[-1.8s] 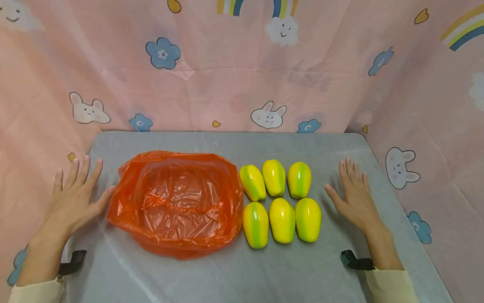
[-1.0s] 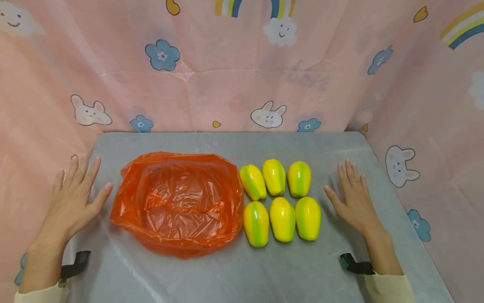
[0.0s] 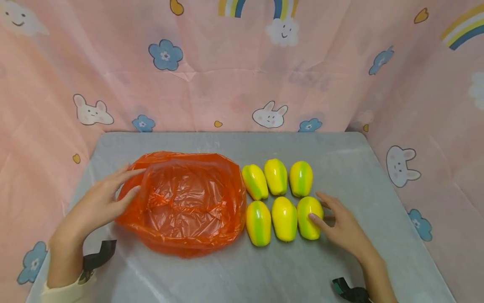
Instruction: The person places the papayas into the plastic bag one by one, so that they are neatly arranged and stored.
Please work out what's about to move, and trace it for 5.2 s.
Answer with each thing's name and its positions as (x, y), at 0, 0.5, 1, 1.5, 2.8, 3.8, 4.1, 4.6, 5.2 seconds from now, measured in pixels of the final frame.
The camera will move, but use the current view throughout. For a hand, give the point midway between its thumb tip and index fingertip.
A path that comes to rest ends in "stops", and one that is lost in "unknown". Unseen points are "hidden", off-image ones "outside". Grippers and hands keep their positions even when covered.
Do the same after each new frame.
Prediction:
yellow-green papaya: (310, 217) (308, 217) (312, 210) (306, 199) (232, 181) (197, 186) (189, 184) (179, 186) (167, 181)
right hand: (318, 203) (313, 205) (319, 200) (313, 190) (238, 173) (198, 177) (191, 179) (183, 177) (174, 171)

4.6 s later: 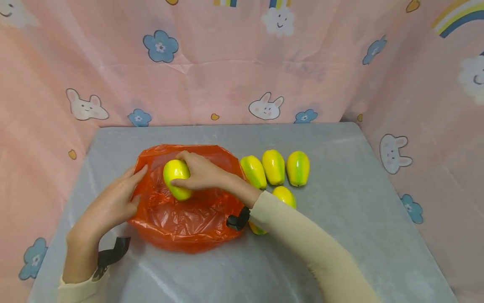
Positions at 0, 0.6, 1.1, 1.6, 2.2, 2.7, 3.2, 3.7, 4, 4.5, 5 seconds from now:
yellow-green papaya: (178, 179) (166, 175) stops
right hand: (182, 170) (172, 165) (173, 165) (176, 169) (197, 172) (240, 178) (271, 182) (287, 188) (290, 191) (289, 193) (289, 196)

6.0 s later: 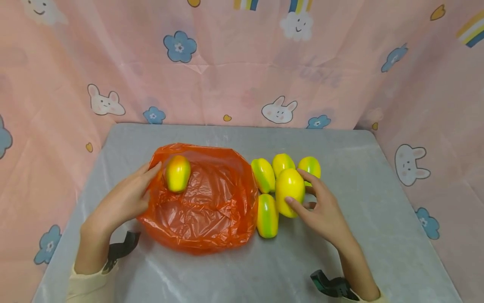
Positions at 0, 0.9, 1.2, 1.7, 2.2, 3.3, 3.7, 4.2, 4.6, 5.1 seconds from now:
yellow-green papaya: (290, 193) (263, 176) (252, 176) (228, 175) (213, 174) (199, 173) stops
right hand: (297, 184) (271, 169) (261, 168) (237, 167) (221, 166) (206, 163) stops

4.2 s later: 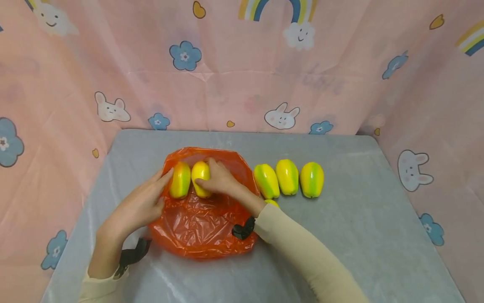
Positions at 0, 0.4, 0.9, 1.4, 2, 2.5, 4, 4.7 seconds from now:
right hand: (208, 170) (207, 169) (208, 169) (217, 175) (261, 184) (275, 196) (276, 209) (283, 204)

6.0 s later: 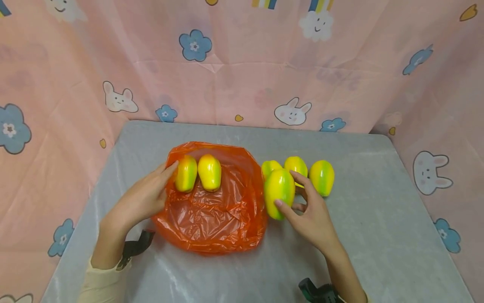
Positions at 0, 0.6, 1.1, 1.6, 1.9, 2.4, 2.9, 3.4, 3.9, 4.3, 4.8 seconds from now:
yellow-green papaya: (279, 194) (257, 181) (241, 174) (232, 172) (227, 172) (228, 168) (231, 171) (231, 174) stops
right hand: (288, 187) (266, 174) (248, 166) (240, 164) (234, 163) (236, 159) (239, 163) (239, 164) (237, 166) (254, 161) (310, 157)

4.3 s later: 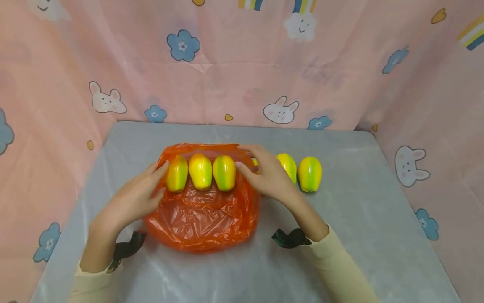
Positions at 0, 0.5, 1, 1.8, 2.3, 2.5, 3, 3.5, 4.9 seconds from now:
yellow-green papaya: (309, 174) (309, 174) (309, 174) (309, 174) (309, 175) (310, 174) (310, 173) (309, 169) (250, 170)
right hand: (243, 158) (298, 153) (312, 159) (315, 163) (315, 166) (315, 164) (316, 163) (315, 158) (259, 164)

